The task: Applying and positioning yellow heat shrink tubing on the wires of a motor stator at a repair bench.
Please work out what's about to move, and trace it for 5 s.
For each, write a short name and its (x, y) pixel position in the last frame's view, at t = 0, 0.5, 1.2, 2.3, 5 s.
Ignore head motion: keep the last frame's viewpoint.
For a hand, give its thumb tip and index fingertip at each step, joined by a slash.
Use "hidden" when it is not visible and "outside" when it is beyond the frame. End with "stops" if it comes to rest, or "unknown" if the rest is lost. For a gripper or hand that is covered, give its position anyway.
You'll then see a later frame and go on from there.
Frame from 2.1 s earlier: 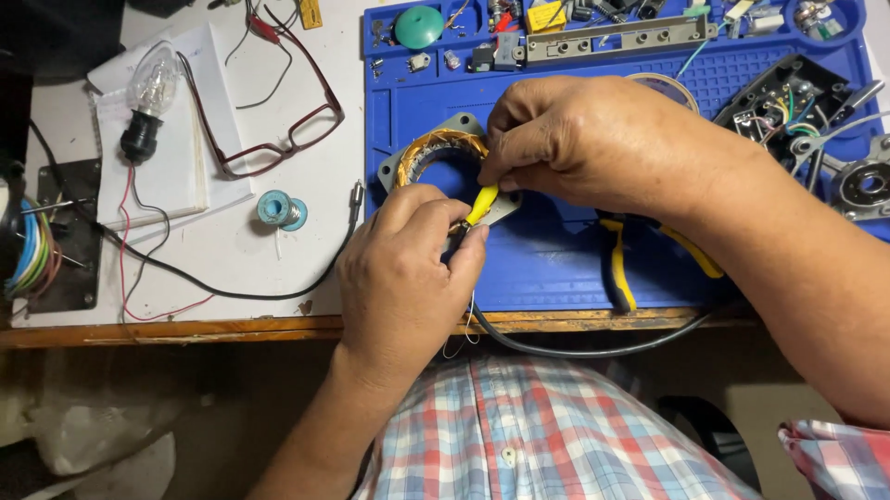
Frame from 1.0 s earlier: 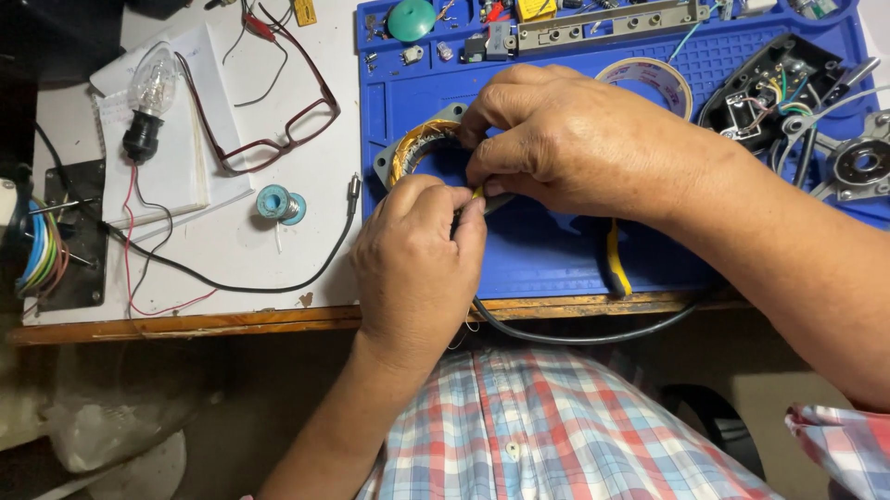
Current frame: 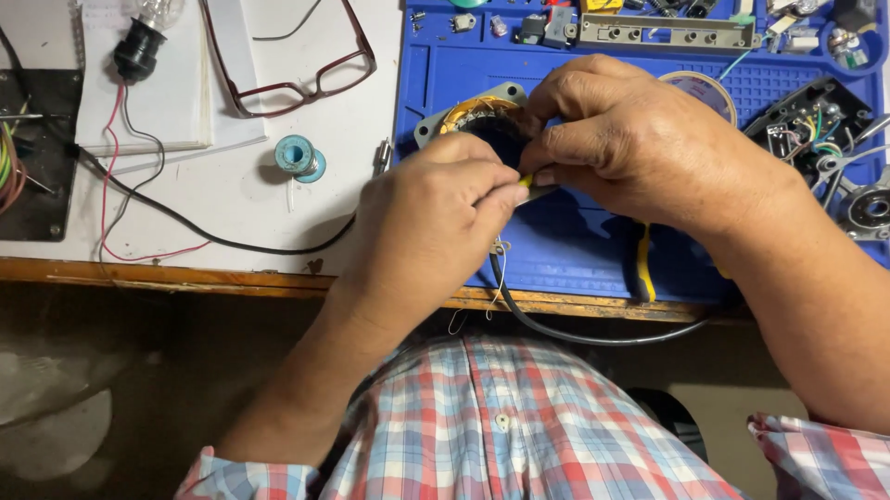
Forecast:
yellow heat shrink tubing: (526, 181) (520, 188) (522, 188) (552, 161) hidden
left hand: (518, 188)/(514, 180) (532, 220)/(505, 187) (484, 201)/(488, 211) (520, 199)/(503, 215) unknown
right hand: (524, 175)/(523, 168) (529, 168)/(525, 168) (527, 169)/(530, 168) (582, 156)/(566, 128) outside

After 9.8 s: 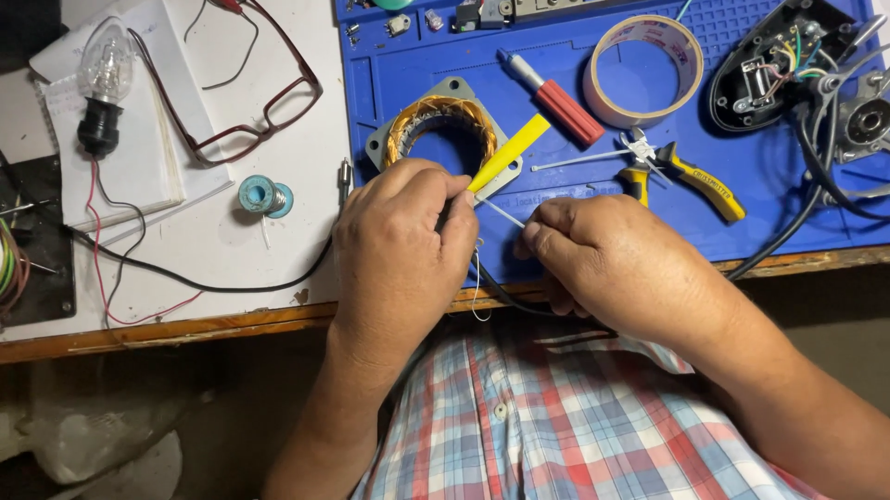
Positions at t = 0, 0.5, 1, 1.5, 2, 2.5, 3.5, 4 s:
white zip tie: (502, 212) (483, 196) (462, 170) (469, 167) (465, 163) (482, 206) (486, 189) (486, 184)
left hand: (462, 194)/(459, 197) (463, 198)/(460, 199) (457, 196)/(460, 201) (458, 199)/(461, 201) (460, 198)/(461, 203) (465, 198)/(466, 199) (450, 173)/(451, 148) (455, 170)/(464, 174)
right hand: (528, 231)/(556, 279) (482, 203)/(499, 259) (510, 252)/(489, 238) (468, 277)/(510, 248) (465, 261)/(489, 234) (500, 226)/(527, 229) (486, 191)/(491, 190) (482, 192)/(489, 192)

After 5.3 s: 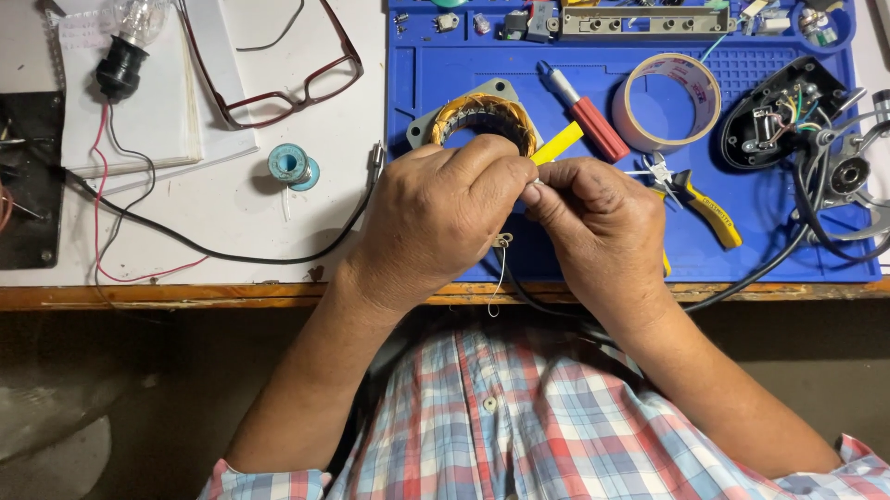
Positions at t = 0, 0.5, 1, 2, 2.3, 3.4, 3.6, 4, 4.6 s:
yellow heat shrink tubing: (556, 144) (561, 147) (566, 149) (560, 155) (549, 161) (511, 183) (510, 183) (520, 176) (518, 184)
white zip tie: (534, 182) (529, 184) (534, 189) (544, 198) (538, 203) (536, 202) (537, 204) stops
left hand: (519, 164)/(516, 180) (515, 162)/(522, 169) (540, 177)/(525, 176) (500, 178)/(500, 184) (501, 183)/(497, 175) (455, 213)/(478, 236) (447, 213)/(479, 240) (458, 198)/(471, 235) (465, 197)/(476, 233)
right hand: (522, 185)/(531, 187) (533, 187)/(539, 191) (533, 188)/(549, 200) (566, 217)/(572, 221) (566, 225)/(556, 212) (521, 165)/(514, 158) (521, 164)/(514, 158) (537, 169)/(526, 146) (531, 176)/(527, 165)

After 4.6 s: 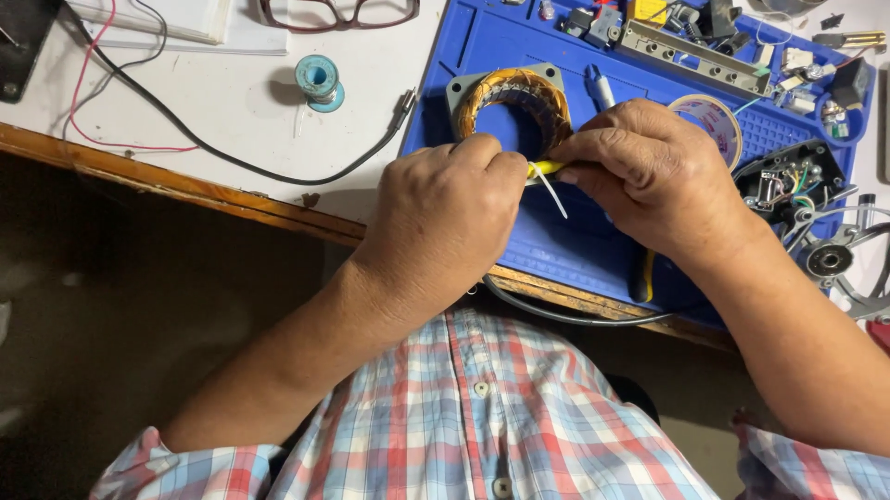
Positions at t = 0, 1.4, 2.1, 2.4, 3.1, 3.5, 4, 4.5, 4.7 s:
yellow heat shrink tubing: (545, 168) (538, 171) (544, 168) (553, 166) (582, 164) stops
white zip tie: (552, 193) (541, 177) (542, 179) (543, 180) (545, 182) (546, 184) (547, 194) (547, 204) (545, 198)
left hand: (490, 165)/(492, 203) (497, 163)/(501, 199) (500, 166)/(505, 195) (492, 172)/(504, 195) (488, 171)/(503, 201) (487, 166)/(502, 197) (495, 165)/(508, 195) (499, 165)/(509, 193) (538, 168)/(510, 186)
right hand: (557, 166)/(558, 153) (537, 175)/(548, 159) (537, 187)/(548, 195) (544, 188)/(536, 196) (540, 200)/(536, 203) (547, 196)/(553, 205) (549, 198)/(550, 220) (561, 201)/(560, 212) (556, 216)/(566, 218)

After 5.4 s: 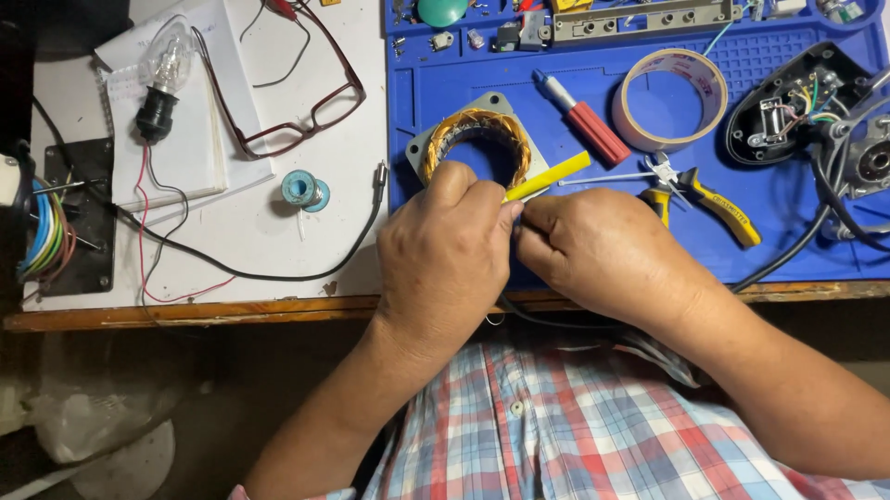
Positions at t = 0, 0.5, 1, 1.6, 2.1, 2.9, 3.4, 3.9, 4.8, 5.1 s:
yellow heat shrink tubing: (548, 176) (547, 175) (546, 170) (553, 176) (548, 179) (519, 182) (519, 188) stops
white zip tie: hidden hidden (519, 217) (521, 228) (522, 238) (522, 238) (522, 237) (522, 233) (522, 243) (515, 241)
left hand: (510, 201)/(484, 229) (506, 198)/(482, 225) (506, 206)/(494, 194) (502, 203)/(492, 209) (525, 209)/(496, 204) (517, 198)/(494, 205) (521, 212)/(497, 188) (508, 207)/(498, 194) (513, 204)/(491, 211) (512, 204)/(490, 213)
right hand: (523, 230)/(548, 252) (528, 234)/(569, 251) (531, 223)/(569, 247) (511, 222)/(543, 247) (559, 191)/(592, 140) (528, 163)/(511, 151) (535, 169)/(516, 162) (532, 178)/(518, 169) stops

